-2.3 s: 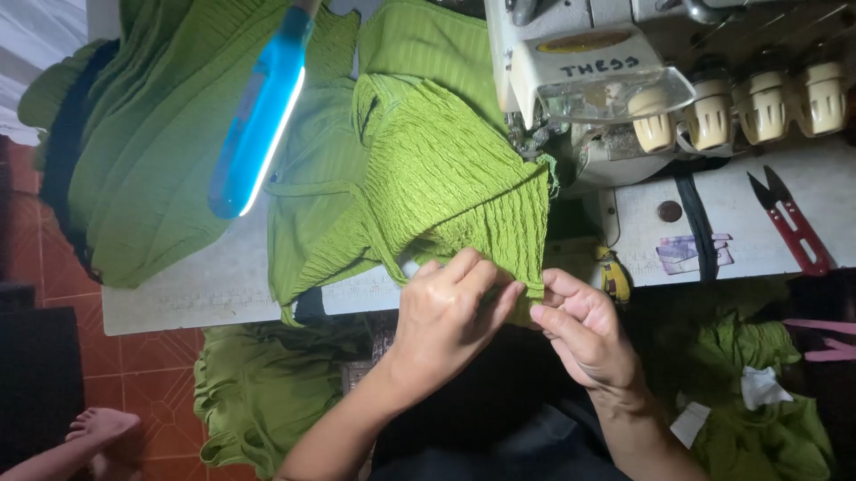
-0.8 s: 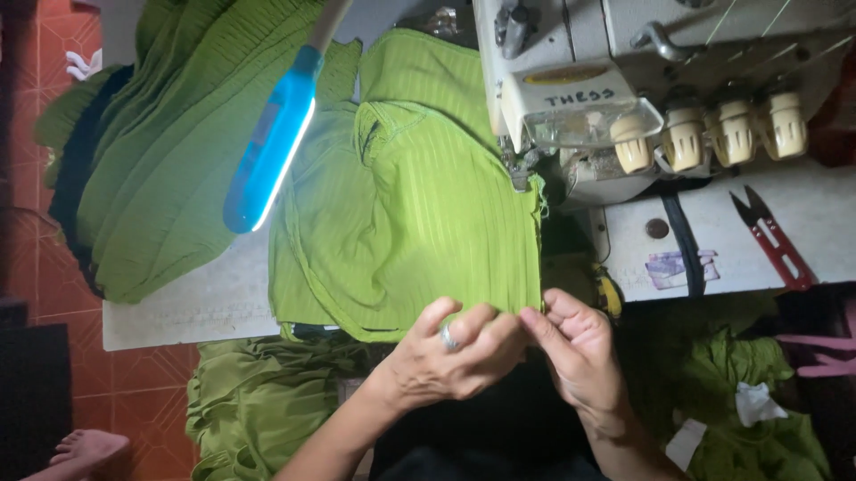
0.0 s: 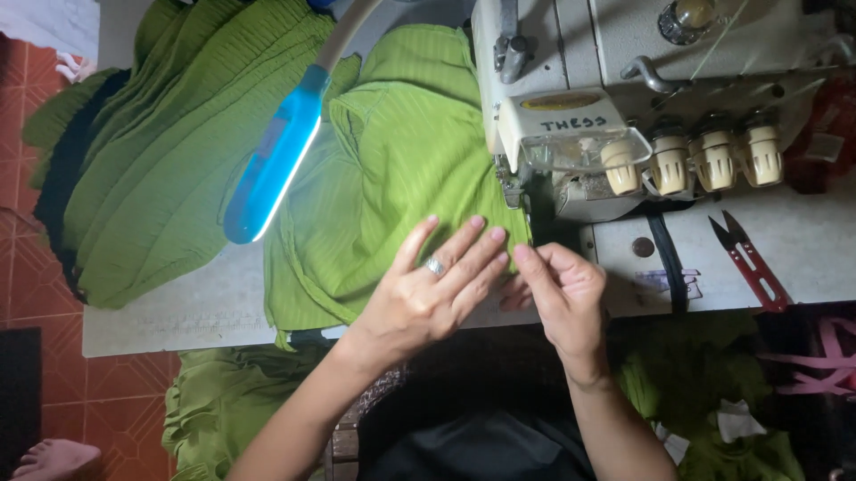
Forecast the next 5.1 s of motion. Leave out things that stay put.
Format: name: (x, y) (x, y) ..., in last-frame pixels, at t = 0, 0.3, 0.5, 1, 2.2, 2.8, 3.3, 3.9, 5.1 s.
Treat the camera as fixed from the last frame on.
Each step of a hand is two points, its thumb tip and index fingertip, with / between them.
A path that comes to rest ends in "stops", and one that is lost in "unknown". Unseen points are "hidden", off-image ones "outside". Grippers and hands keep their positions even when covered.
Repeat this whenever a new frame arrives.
green top with long straps: (395, 194) (375, 174) (365, 153) (332, 197) (324, 214) (330, 257) (321, 262) (334, 250) (340, 224)
red thread snips: (749, 261) (749, 261) (749, 261) (726, 269) (751, 263) (753, 278) stops
left hand: (490, 280)/(509, 255) (465, 233)/(494, 202) (451, 217)/(484, 178) (433, 170)/(431, 130) (222, 294)/(281, 252) (267, 372)/(292, 342) (174, 325)/(173, 330) (400, 377)/(401, 383) (334, 234)/(351, 205)
right hand: (515, 248)/(509, 278) (575, 242)/(557, 267) (704, 241)/(687, 247) (751, 282)/(748, 271) (728, 265)/(789, 245) (380, 384)/(382, 365) (386, 353)/(387, 381) (412, 398)/(413, 416) (637, 440)/(650, 466)

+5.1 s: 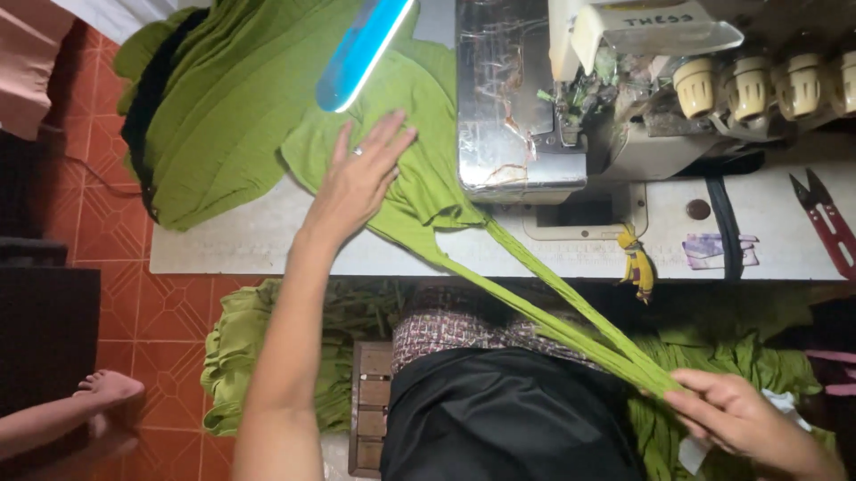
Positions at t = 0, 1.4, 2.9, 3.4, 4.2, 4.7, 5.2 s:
left hand: (388, 163)/(410, 128) (556, 318)/(564, 258) (542, 312)/(554, 267) (539, 302)/(558, 252) (562, 322)/(561, 276) (529, 308)/(529, 245) (466, 320)/(477, 286)
right hand: (671, 399)/(682, 427) (562, 315)/(572, 307) (593, 263)/(582, 282) (575, 265)/(572, 292) (572, 274)/(577, 261) (616, 285)/(599, 263) (855, 390)/(812, 385)

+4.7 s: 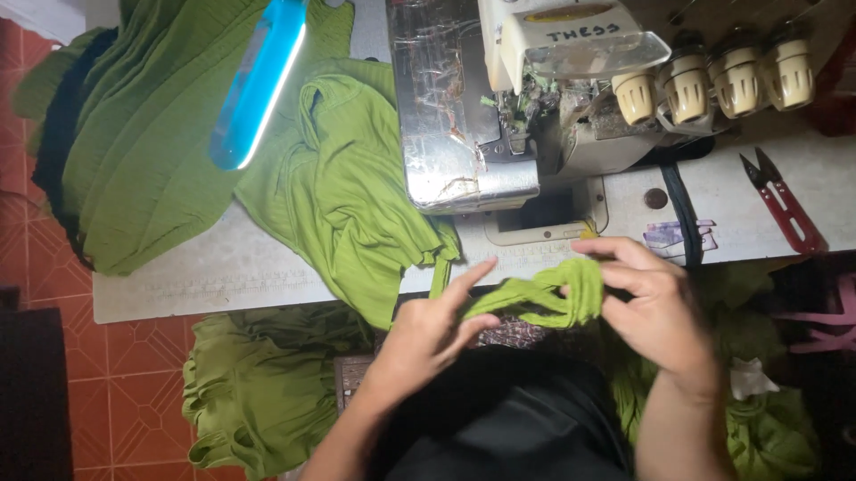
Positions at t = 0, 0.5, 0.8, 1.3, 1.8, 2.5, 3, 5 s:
green top with long straps: (345, 190) (341, 188) (339, 199) (239, 446) (131, 470) (269, 411) hidden hidden
left hand: (497, 327)/(491, 261) (431, 352)/(441, 311) (333, 273)/(312, 306) outside outside (319, 395)/(316, 387) (500, 327)/(505, 302) (466, 48)/(435, 4)
right hand: (583, 291)/(563, 271) (817, 378)/(778, 374) (487, 303)/(492, 274) (323, 382)/(329, 359) (221, 362)/(179, 385) (703, 309)/(692, 306) (763, 397)/(783, 386) (570, 318)/(564, 311)

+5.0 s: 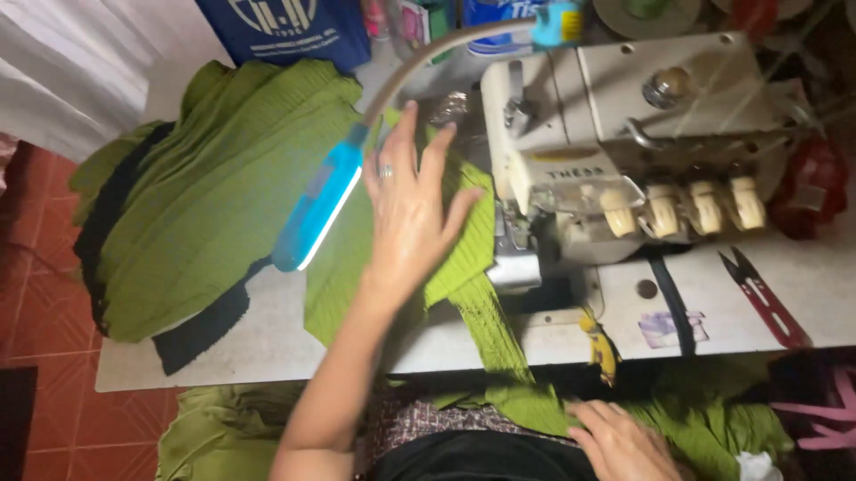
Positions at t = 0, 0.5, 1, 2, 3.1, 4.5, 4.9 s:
green smocked fabric piece: (435, 240) (459, 232) (446, 256) (449, 297) (449, 297) (415, 268) (413, 258)
green ribbed fabric panel: hidden hidden hidden (204, 247) outside (489, 323) (490, 320)
left hand: (466, 181)/(442, 149) (498, 294)/(494, 251) (504, 270)/(503, 228) (238, 278)/(244, 270) outside (529, 251)/(515, 248) (514, 248)/(504, 242)
right hand: (568, 417)/(562, 409) (502, 374)/(494, 375) (519, 380)/(513, 386) (326, 401)/(296, 358) outside (512, 398)/(519, 394) (508, 397)/(518, 409)

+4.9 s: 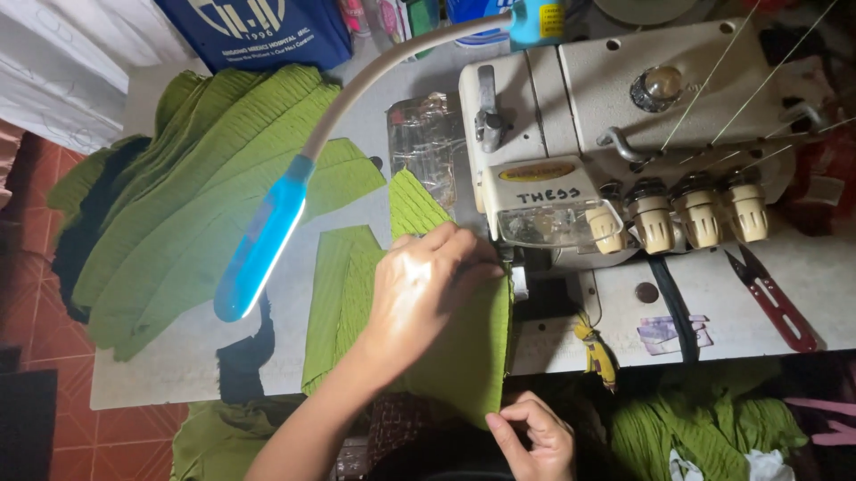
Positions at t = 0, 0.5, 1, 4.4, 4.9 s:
green smocked fabric piece: (381, 281) (390, 294) (386, 284) hidden (364, 219)
green ribbed fabric panel: (468, 341) (478, 331) (475, 320) hidden (465, 269)
left hand: (489, 268)/(478, 262) (508, 329)/(507, 270) (520, 448)/(513, 402) unknown
right hand: (490, 417)/(500, 429) (508, 416)/(506, 423) (530, 432)/(501, 398) unknown

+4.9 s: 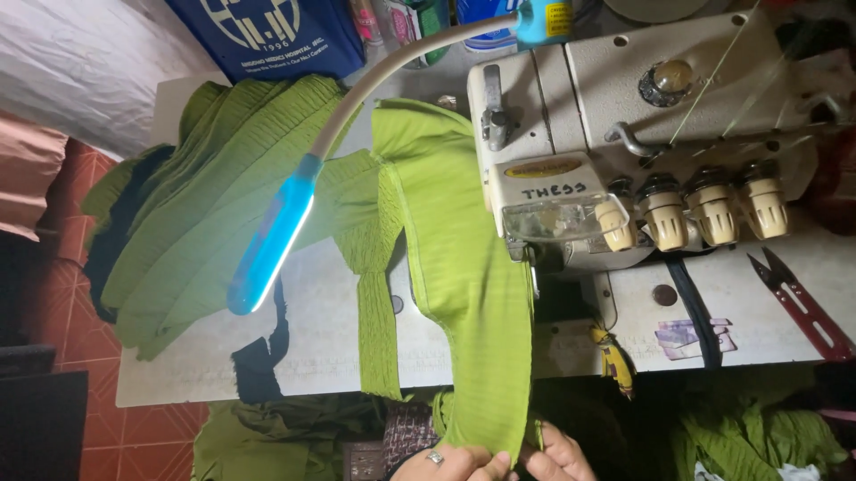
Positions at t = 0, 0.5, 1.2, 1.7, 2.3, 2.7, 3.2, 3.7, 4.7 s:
red thread snips: (800, 301) (800, 301) (800, 301) (800, 301) (800, 301) (800, 301) (800, 301) (800, 301) (517, 329)
green smocked fabric piece: (365, 224) (355, 235) (357, 229) (353, 234) (378, 255) (376, 250) (373, 257) (365, 234) (269, 251)
green ribbed fabric panel: (468, 274) (455, 265) (447, 234) (454, 256) (448, 244) (452, 240) (437, 229) (419, 193) (358, 231)
left hand: (497, 476)/(500, 458) (558, 479)/(507, 469) (545, 385)/(509, 369) (387, 392)/(404, 376) (483, 387)/(502, 361) (499, 384)/(505, 364) (492, 361)/(497, 340) (460, 293)/(482, 285) (405, 305)/(404, 241)
right hand: (534, 456)/(497, 420) (533, 404)/(510, 374) (516, 379)/(498, 330) (492, 362)/(487, 340) (493, 386)/(492, 367) (512, 390)/(494, 372) (526, 342)/(514, 375) (520, 283)/(518, 334) (516, 337)/(531, 320)

